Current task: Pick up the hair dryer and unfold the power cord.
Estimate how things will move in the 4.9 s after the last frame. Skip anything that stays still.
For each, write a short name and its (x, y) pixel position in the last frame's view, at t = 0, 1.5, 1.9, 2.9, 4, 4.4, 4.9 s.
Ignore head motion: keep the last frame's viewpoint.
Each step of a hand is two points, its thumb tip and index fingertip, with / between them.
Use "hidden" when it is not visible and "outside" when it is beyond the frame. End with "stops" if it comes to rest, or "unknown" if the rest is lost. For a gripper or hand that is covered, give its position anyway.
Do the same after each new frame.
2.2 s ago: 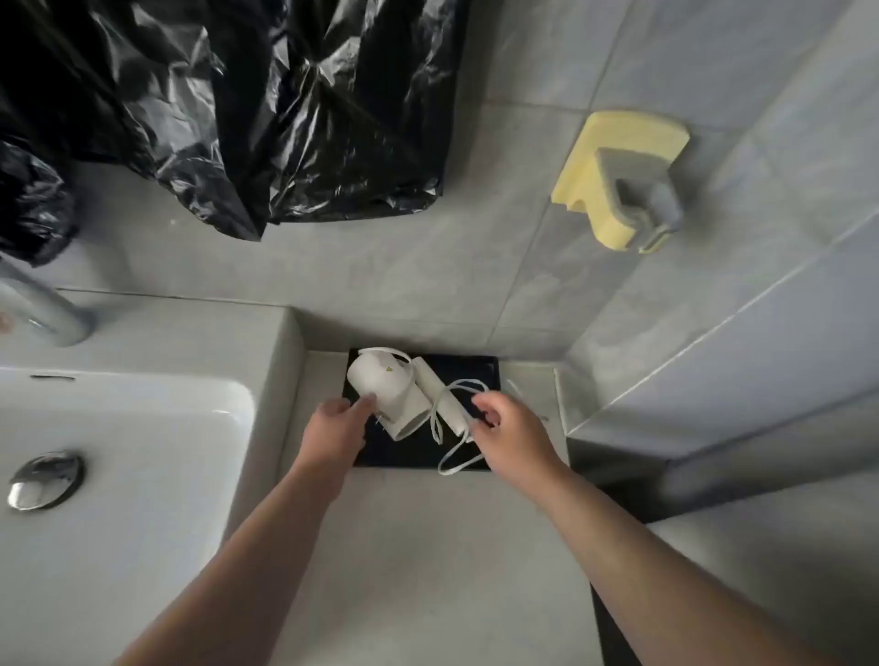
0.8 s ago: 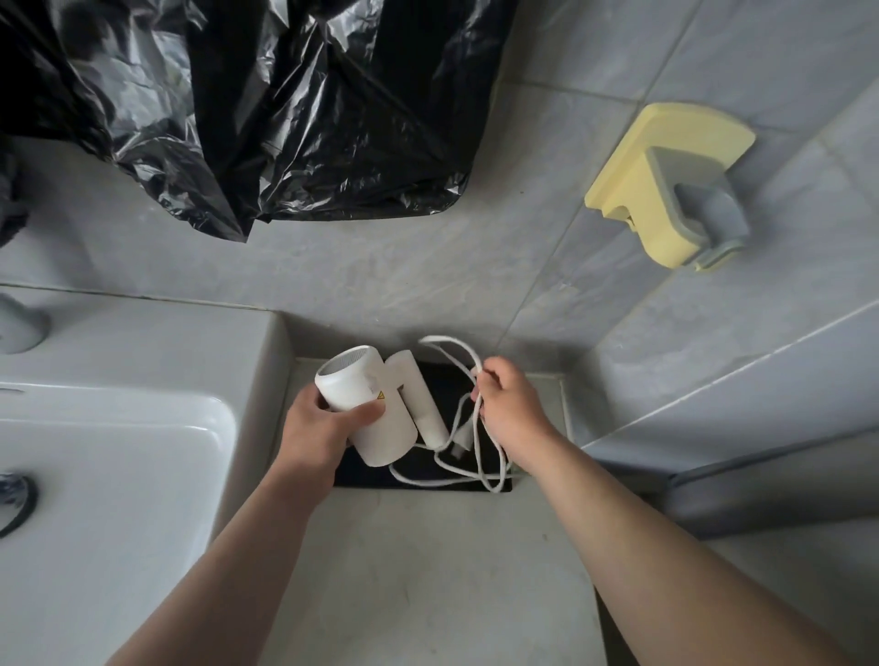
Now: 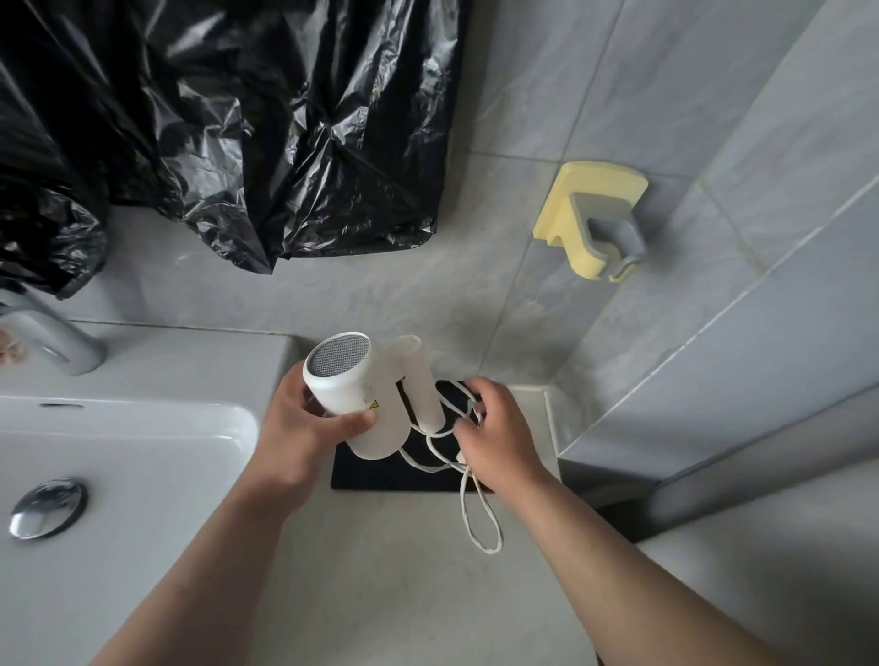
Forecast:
white hair dryer with power cord: (368, 395) (363, 489) (397, 581) outside outside outside outside
left hand: (378, 421)/(360, 367) (362, 558)/(346, 450) (391, 621)/(394, 498) outside/(386, 568) outside outside unknown
right hand: (461, 421)/(454, 385) (488, 638)/(498, 657) (508, 575)/(491, 557) outside/(519, 665) outside (294, 658)/outside (507, 520)/(460, 546)

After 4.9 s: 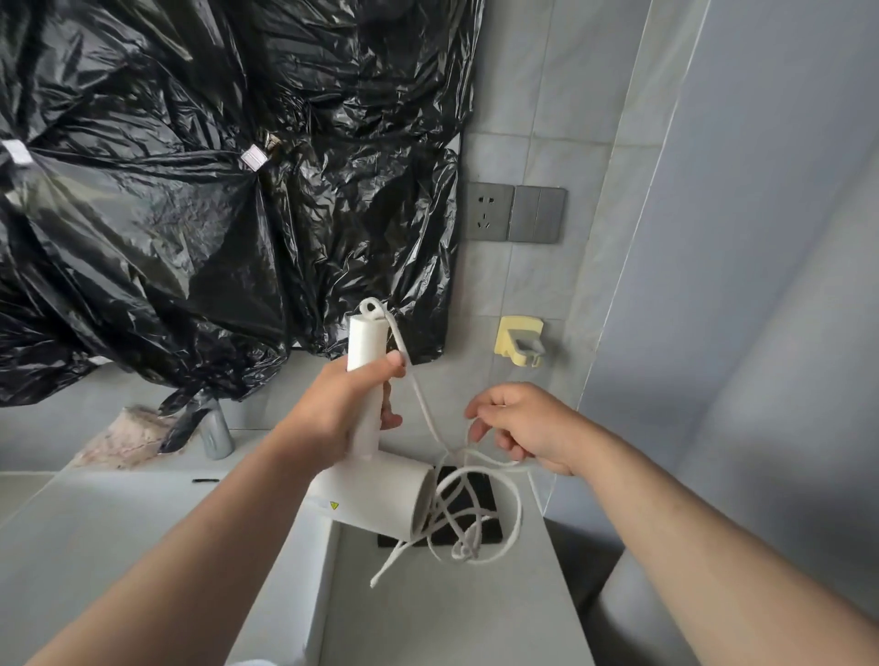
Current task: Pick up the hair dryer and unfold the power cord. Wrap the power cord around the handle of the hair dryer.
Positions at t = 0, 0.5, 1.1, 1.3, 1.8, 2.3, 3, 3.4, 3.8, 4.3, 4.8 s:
white hair dryer with power cord: (371, 488) (377, 473) (379, 477) (369, 477) (327, 474) (321, 451) (360, 441) (373, 454) (369, 470) (368, 466) (357, 455)
left hand: (404, 366)/(397, 378) (387, 372)/(386, 359) (363, 356)/(373, 358) (366, 362)/(371, 361) (360, 375)/(351, 377) (335, 352)/(326, 359) (348, 344)/(345, 341) (376, 354)/(377, 348) (375, 374)/(378, 367) (376, 373)/(376, 366) (363, 365)/(357, 358)
right hand: (483, 413)/(469, 420) (486, 409)/(483, 387) (445, 424)/(410, 451) (457, 416)/(427, 474) (478, 435)/(485, 440) (522, 406)/(542, 448) (503, 463)/(483, 438) (435, 433)/(406, 428) (437, 447)/(463, 471) (506, 449)/(510, 434) (509, 433)/(517, 434)

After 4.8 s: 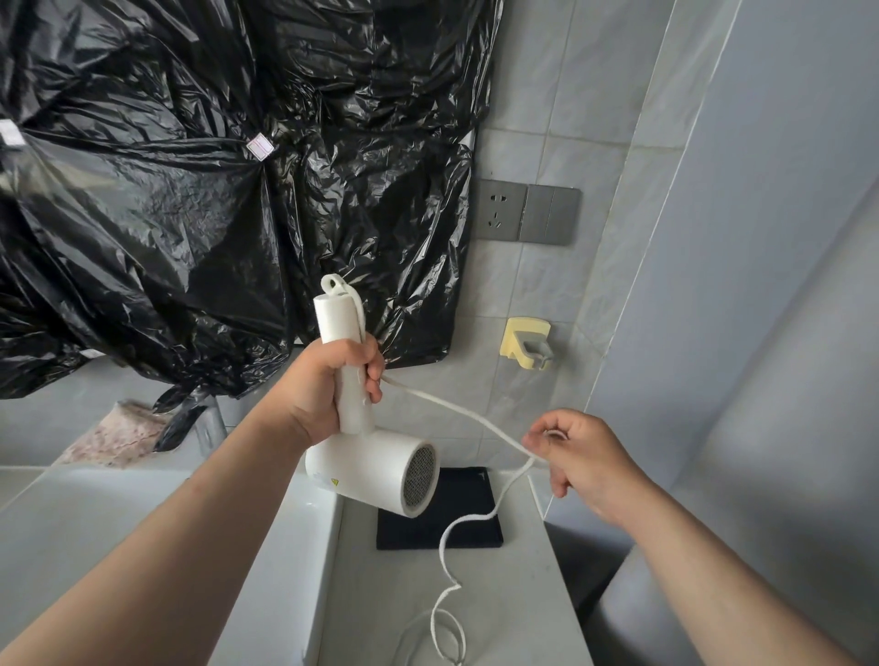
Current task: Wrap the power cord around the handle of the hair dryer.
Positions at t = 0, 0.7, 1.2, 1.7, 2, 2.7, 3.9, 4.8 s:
white hair dryer with power cord: (367, 461) (420, 480) (549, 516) (557, 496) (588, 486) (649, 434) (600, 313) (628, 472)
left hand: (376, 368)/(368, 360) (420, 381)/(409, 374) (535, 386)/(527, 376) (493, 369)/(504, 371) (520, 343)/(511, 351) (566, 427)/(549, 365) (560, 376)/(530, 359) (544, 468)/(542, 421)
right hand: (522, 440)/(530, 441) (556, 510)/(537, 482) (624, 572)/(549, 476) (607, 525)/(579, 456) (646, 488)/(606, 446) (720, 439)/(670, 376) (660, 416)/(649, 416) (651, 387)/(654, 395)

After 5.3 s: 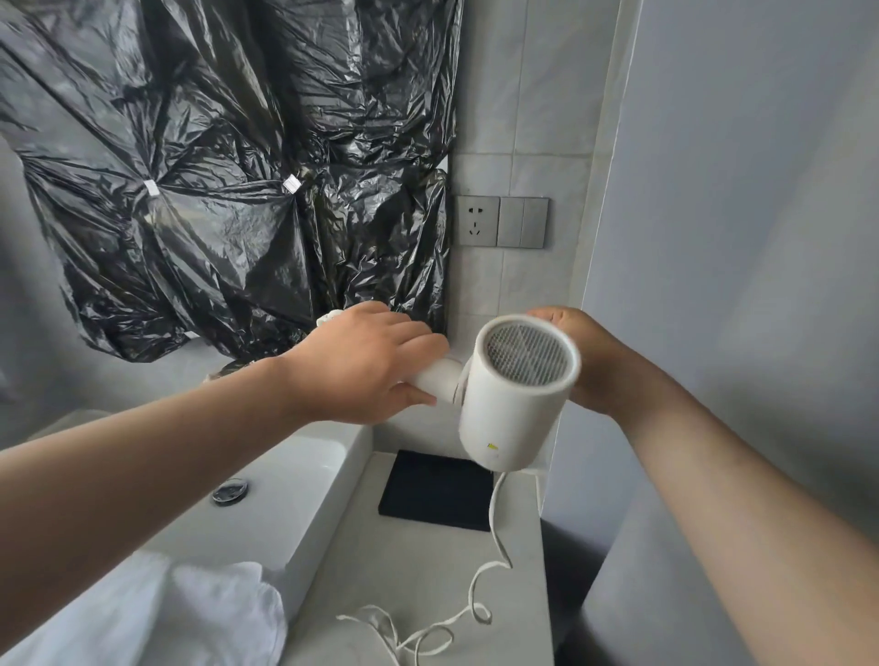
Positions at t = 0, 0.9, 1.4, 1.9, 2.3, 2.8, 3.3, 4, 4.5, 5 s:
white hair dryer with power cord: (505, 395) (490, 323) (499, 409) (501, 401) (476, 409) (452, 296) (391, 285) (435, 433) (431, 534) outside
left hand: (435, 390)/(433, 348) (444, 349)/(426, 336) (454, 395)/(444, 373) (449, 393)/(434, 367) (416, 390)/(427, 363) (404, 350)/(407, 335) (380, 315)/(399, 357) (413, 466)/(430, 491) (417, 602)/(417, 569) outside
right hand: (499, 352)/(496, 348) (483, 366)/(511, 391) (478, 368)/(504, 360) (475, 360)/(503, 341) (479, 341)/(477, 328) (453, 332)/(446, 327) (400, 325)/(392, 336) (431, 462)/(432, 467) (435, 561)/(436, 574) outside

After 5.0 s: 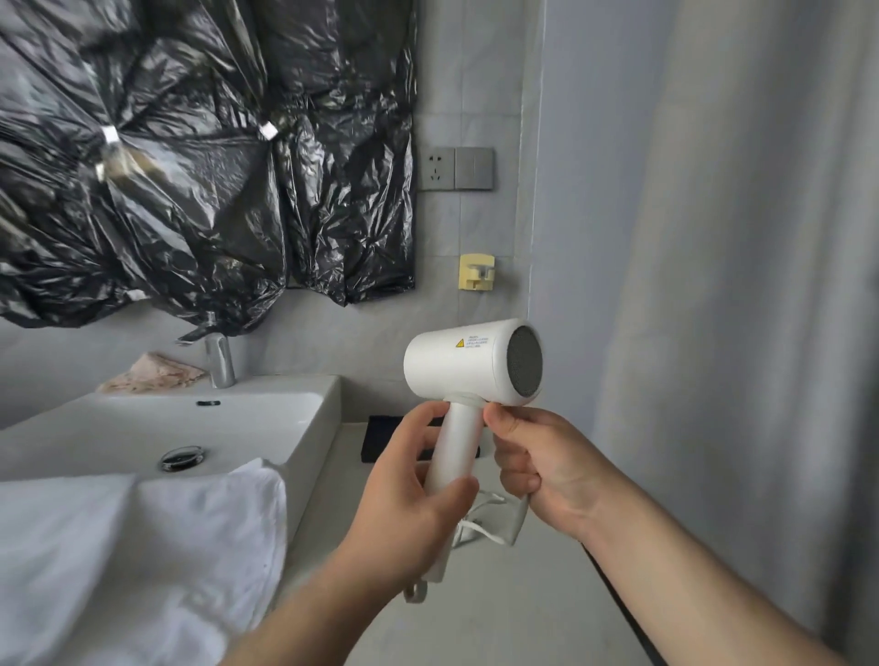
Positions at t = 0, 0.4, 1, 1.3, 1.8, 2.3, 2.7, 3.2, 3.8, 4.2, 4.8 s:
white hair dryer with power cord: (468, 369) (441, 364) (443, 384) (459, 379) (430, 452) (415, 438) (389, 417) (348, 394) (310, 376) (304, 380) (317, 395)
left hand: (470, 482)/(476, 418) (435, 495)/(443, 424) (436, 506)/(425, 417) (476, 506)/(455, 418) (440, 533)/(419, 400) (451, 487)/(400, 406) (429, 453)/(374, 386) (390, 416)/(328, 370) (355, 382)/(291, 352) (360, 391)/(309, 368) (372, 396)/(335, 380)
right hand: (480, 415)/(484, 422) (456, 416)/(462, 429) (447, 444)/(450, 447) (467, 421)/(474, 430) (436, 496)/(440, 492) (435, 484)/(481, 461) (458, 419)/(488, 455) (459, 428)/(429, 410) (436, 422)/(474, 450) (396, 438)/(371, 441) (414, 420)/(375, 384)

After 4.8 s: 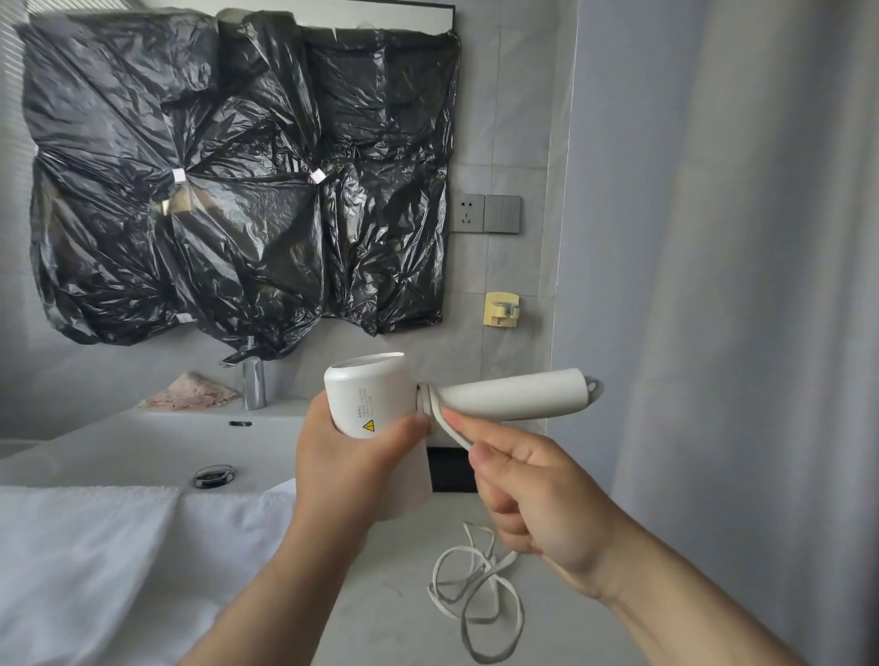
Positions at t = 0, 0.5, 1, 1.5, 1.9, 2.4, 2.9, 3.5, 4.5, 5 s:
white hair dryer with power cord: (380, 416) (421, 437) (430, 477) (431, 498) (445, 465) (444, 457) (418, 420) (402, 431) (403, 450) (415, 465)
left hand: (429, 420)/(391, 405) (442, 423)/(434, 422) (485, 461)/(469, 449) (479, 512)/(478, 462) (481, 541)/(456, 415) (487, 521)/(429, 391) (459, 469)/(393, 361) (450, 464)/(394, 394) (449, 444)/(400, 417) (441, 438)/(433, 445)
right hand: (467, 443)/(435, 409) (470, 456)/(485, 479) (473, 487)/(466, 433) (501, 533)/(469, 464) (497, 506)/(523, 523) (519, 470)/(497, 483) (497, 440)/(492, 468) (488, 427)/(461, 432) (474, 453)/(459, 440) (472, 467)/(462, 459)

